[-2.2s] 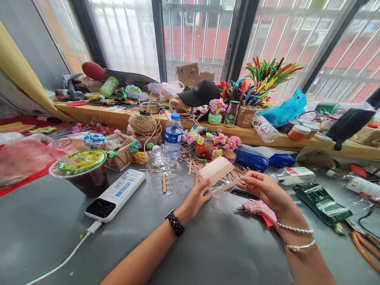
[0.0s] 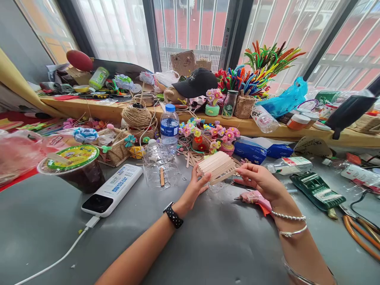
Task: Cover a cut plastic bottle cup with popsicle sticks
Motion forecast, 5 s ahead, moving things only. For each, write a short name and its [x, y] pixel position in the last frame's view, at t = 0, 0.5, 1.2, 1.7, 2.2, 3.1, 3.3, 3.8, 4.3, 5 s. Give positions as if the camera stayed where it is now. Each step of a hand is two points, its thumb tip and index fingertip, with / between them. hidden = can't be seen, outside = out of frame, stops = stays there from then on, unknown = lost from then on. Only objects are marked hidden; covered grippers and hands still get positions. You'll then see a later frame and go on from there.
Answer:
clear cut-bottle cup partly covered with popsicle sticks: [218, 172] [218, 172] [217, 170] [215, 168] [214, 166] [207, 164] [207, 165] [210, 164] [210, 167] [207, 172]
pale popsicle stick: [224, 176] [225, 176] [224, 174] [223, 171] [221, 169] [216, 164] hidden hidden hidden hidden
left hand: [208, 172]/[200, 161] [210, 172]/[201, 161] [215, 177]/[202, 160] [214, 176]/[200, 161] [212, 175]/[199, 162] [207, 172]/[194, 161] [207, 173]/[194, 161] [208, 175]/[200, 161] [208, 175]/[208, 164] [213, 177]/[210, 165]
right hand: [238, 171]/[240, 173] [238, 170]/[241, 173] [236, 168]/[238, 170] [234, 164]/[235, 167] [233, 160]/[232, 162] [209, 178]/[226, 149] [209, 177]/[225, 149] [213, 178]/[226, 149] [214, 185]/[224, 149] unknown

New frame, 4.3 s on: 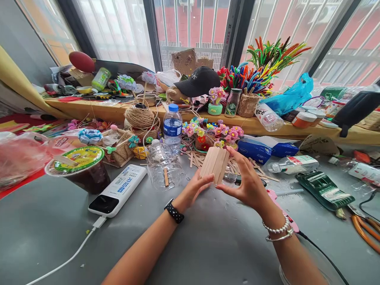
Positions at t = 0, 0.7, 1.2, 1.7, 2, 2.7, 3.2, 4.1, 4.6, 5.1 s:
clear cut-bottle cup partly covered with popsicle sticks: [215, 167] [212, 172] [212, 173] [205, 167] [204, 167] [204, 168] [204, 169] [221, 171] [220, 170] [218, 167]
left hand: [213, 175]/[212, 164] [218, 177]/[214, 165] [218, 178]/[214, 164] [210, 170]/[205, 162] [211, 171]/[200, 162] [212, 174]/[200, 164] [213, 175]/[200, 165] [217, 184]/[208, 161] [216, 179]/[205, 159] [213, 176]/[202, 158]

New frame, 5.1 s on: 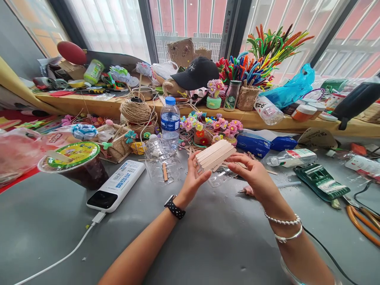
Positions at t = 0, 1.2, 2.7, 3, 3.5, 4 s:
left hand: [211, 170]/[201, 152] [217, 179]/[203, 156] [220, 185]/[205, 157] stops
right hand: [227, 165]/[226, 162] [221, 167]/[221, 170] [223, 175]/[218, 171] [223, 174]/[218, 169] [223, 174]/[218, 170] [223, 167]/[219, 166]

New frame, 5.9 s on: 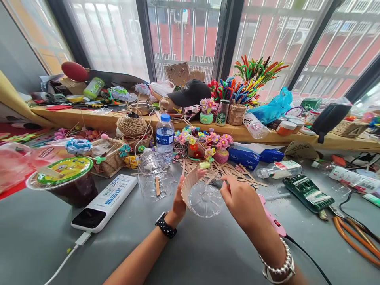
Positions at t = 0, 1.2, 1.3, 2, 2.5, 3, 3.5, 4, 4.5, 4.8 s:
clear cut-bottle cup partly covered with popsicle sticks: [202, 194] [200, 195] [200, 192] [202, 206] [204, 209] [205, 213] [205, 216] [207, 197] [206, 184] [206, 183]
right hand: [225, 184]/[220, 183] [220, 187]/[215, 187] [220, 187]/[214, 188] [213, 188]/[213, 177] [214, 186]/[209, 183] [214, 189]/[210, 189] [212, 191]/[208, 191] [225, 229]/[212, 174] [220, 206]/[216, 167] [219, 205]/[216, 167]

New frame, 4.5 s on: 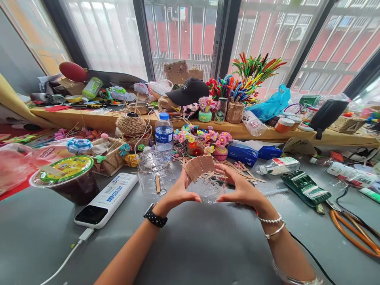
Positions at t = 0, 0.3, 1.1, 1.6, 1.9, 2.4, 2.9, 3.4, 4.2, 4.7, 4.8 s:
left hand: [200, 202]/[196, 158] [205, 202]/[195, 158] [204, 199]/[199, 163] [203, 195]/[199, 163] [203, 195]/[199, 164] [203, 195]/[199, 164] [203, 196]/[199, 164] [203, 197]/[200, 164] [194, 177]/[196, 170] [166, 196]/[171, 194] [158, 197]/[166, 193]
right hand: [219, 201]/[215, 164] [218, 200]/[215, 164] [218, 200]/[215, 163] [217, 198]/[214, 164] [217, 198]/[214, 165] [216, 199]/[213, 165] [216, 200]/[212, 165] [218, 202]/[211, 166] [208, 194]/[211, 166] [206, 198]/[212, 165] [206, 198]/[213, 164]

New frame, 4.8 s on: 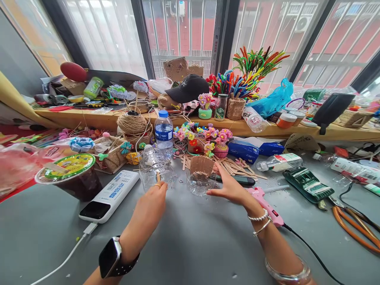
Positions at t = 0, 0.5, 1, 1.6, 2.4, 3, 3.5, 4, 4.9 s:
orange-brown popsicle stick: [159, 180] [158, 182] [159, 180] [158, 180] [157, 180] hidden hidden [169, 186] [195, 201]
left hand: [159, 194]/[167, 190] [157, 195]/[167, 184] [159, 193]/[167, 186] [160, 189]/[169, 184] [161, 186]/[166, 189] [166, 187]/[168, 183] [164, 189]/[161, 189] [154, 180]/[151, 192] [197, 196]/[193, 204]
right hand: [207, 194]/[213, 161] [207, 191]/[212, 161] [207, 191]/[211, 162] [208, 189]/[210, 164] [209, 188]/[210, 162] [209, 187]/[209, 165] [211, 187]/[213, 184] [208, 188]/[212, 179] [220, 179]/[219, 173]

